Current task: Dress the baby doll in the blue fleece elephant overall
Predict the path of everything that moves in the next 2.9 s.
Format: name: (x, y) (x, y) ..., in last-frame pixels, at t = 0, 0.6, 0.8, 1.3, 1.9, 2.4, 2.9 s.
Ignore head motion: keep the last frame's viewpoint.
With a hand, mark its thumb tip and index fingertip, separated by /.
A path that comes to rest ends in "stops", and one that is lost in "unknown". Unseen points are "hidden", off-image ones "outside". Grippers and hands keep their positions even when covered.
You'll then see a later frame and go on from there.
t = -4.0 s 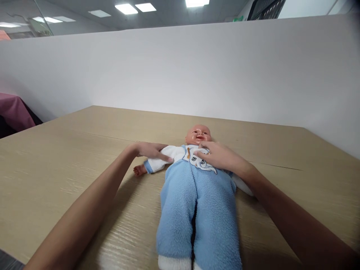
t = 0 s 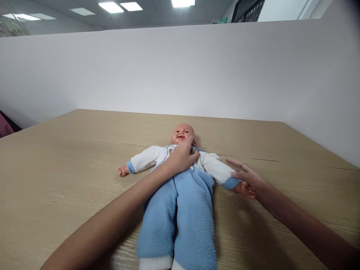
left hand: (196, 152)/(199, 148) (197, 152)/(198, 150) (198, 151)/(194, 148) (165, 157)/(162, 161) (160, 161)/(156, 167) (158, 167)/(155, 173) (161, 162)/(159, 167)

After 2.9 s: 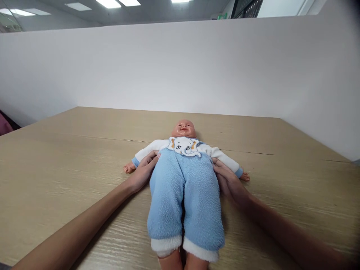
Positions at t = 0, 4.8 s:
right hand: (210, 164)/(208, 164) (205, 183)/(210, 187)

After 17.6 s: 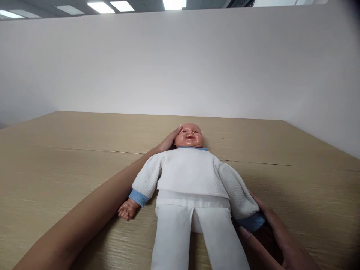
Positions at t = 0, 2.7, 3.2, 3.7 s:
baby doll in white outfit: (192, 187) (190, 177) stops

